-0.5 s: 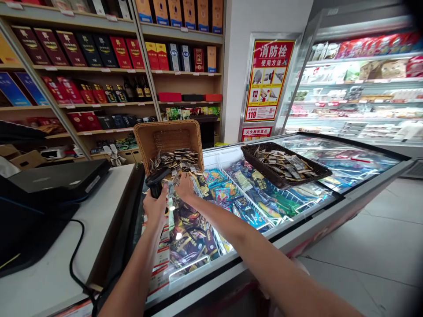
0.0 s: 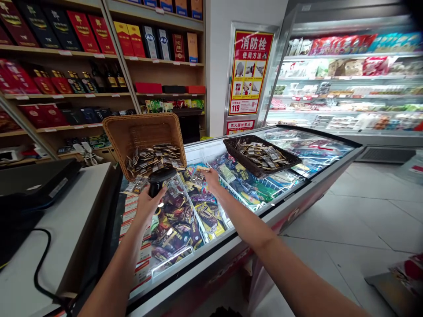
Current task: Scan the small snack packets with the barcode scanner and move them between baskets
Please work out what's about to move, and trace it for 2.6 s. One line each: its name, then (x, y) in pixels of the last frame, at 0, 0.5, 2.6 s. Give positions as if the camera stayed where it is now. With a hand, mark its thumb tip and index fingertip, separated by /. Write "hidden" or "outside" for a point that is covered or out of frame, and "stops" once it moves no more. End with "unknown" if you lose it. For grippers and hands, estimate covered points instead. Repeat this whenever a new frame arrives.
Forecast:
black handheld barcode scanner: (159, 178) (174, 181) (141, 178)
left hand: (170, 187)/(162, 191) (181, 192)/(173, 193) (152, 182)/(149, 187)
right hand: (200, 168)/(204, 171) (206, 167)/(208, 168) (175, 176)/(181, 171)

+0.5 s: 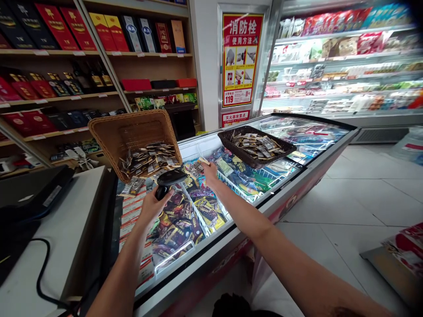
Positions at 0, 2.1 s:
black handheld barcode scanner: (169, 180) (135, 180)
left hand: (176, 191)/(169, 193) (146, 184)/(144, 188)
right hand: (202, 163)/(203, 164) (170, 175)/(176, 170)

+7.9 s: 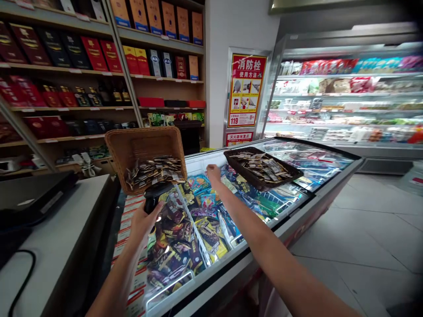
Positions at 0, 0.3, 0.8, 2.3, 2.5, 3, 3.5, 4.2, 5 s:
black handheld barcode scanner: (156, 192) (149, 193) (157, 194) (176, 196) (176, 197) (172, 195) (165, 195) (150, 194) (170, 195)
small snack packet: hidden hidden (197, 182) (202, 184) (202, 183) (230, 163) hidden hidden hidden
left hand: (167, 201)/(158, 208) (160, 200)/(153, 206) (169, 200)/(159, 208) (186, 212)/(173, 213) (185, 211)/(173, 215) (180, 209)/(169, 212) (174, 205)/(165, 211) (160, 199)/(153, 208) (180, 206)/(169, 211)
right hand: (206, 165)/(204, 167) (179, 184)/(177, 177) (200, 181)/(196, 182) (208, 178)/(210, 176) (208, 177)/(211, 176) (232, 162)/(232, 159) (204, 174)/(203, 171) (178, 182)/(174, 181) (206, 183)/(211, 180)

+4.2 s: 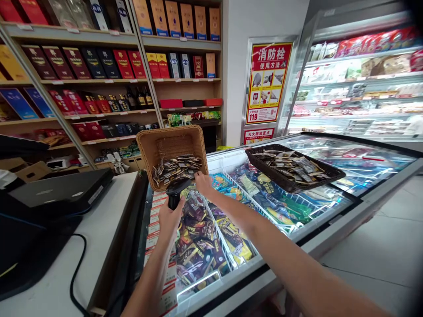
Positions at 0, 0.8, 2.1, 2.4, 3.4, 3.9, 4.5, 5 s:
black handheld barcode scanner: (176, 189) (195, 191) (197, 193) (196, 193) (177, 191) (185, 191) (200, 192) (203, 194)
small snack packet: hidden (229, 181) (260, 161) hidden hidden hidden hidden hidden
small snack packet: hidden hidden hidden hidden (192, 162) (217, 182) (225, 183) (226, 181)
left hand: (186, 195)/(179, 204) (205, 203)/(194, 207) (204, 207)/(196, 207) (204, 204)/(195, 206) (187, 197)/(181, 204) (195, 197)/(187, 205) (207, 205)/(198, 208) (211, 206)/(201, 210)
right hand: (199, 179)/(195, 178) (228, 181)/(233, 177) (262, 162)/(266, 166) (258, 160)/(261, 161) (198, 174)/(191, 167) (222, 184)/(216, 186) (227, 177)/(229, 178) (230, 173)/(231, 175)

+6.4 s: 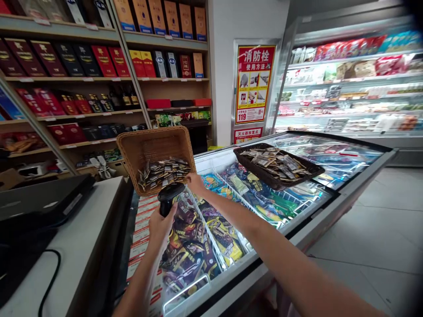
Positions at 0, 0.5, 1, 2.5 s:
small snack packet: hidden hidden (214, 183) (279, 148)

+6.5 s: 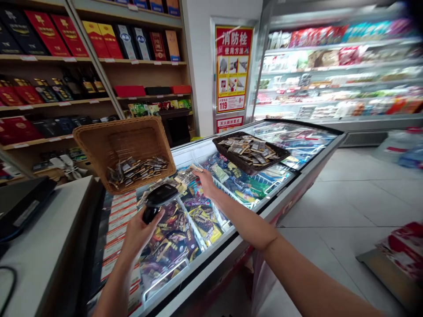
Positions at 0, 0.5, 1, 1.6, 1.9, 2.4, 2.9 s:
black handheld barcode scanner: (159, 197) (145, 198) (130, 199) (135, 197) (133, 197) (128, 199) (133, 199)
small snack packet: (195, 169) (254, 141) hidden hidden hidden hidden hidden
right hand: (192, 170)/(196, 172) (246, 139)/(250, 139) (187, 169)/(188, 166) (215, 168)/(217, 164) (232, 160)/(230, 154) (212, 166)/(211, 166) (162, 190)/(165, 179)

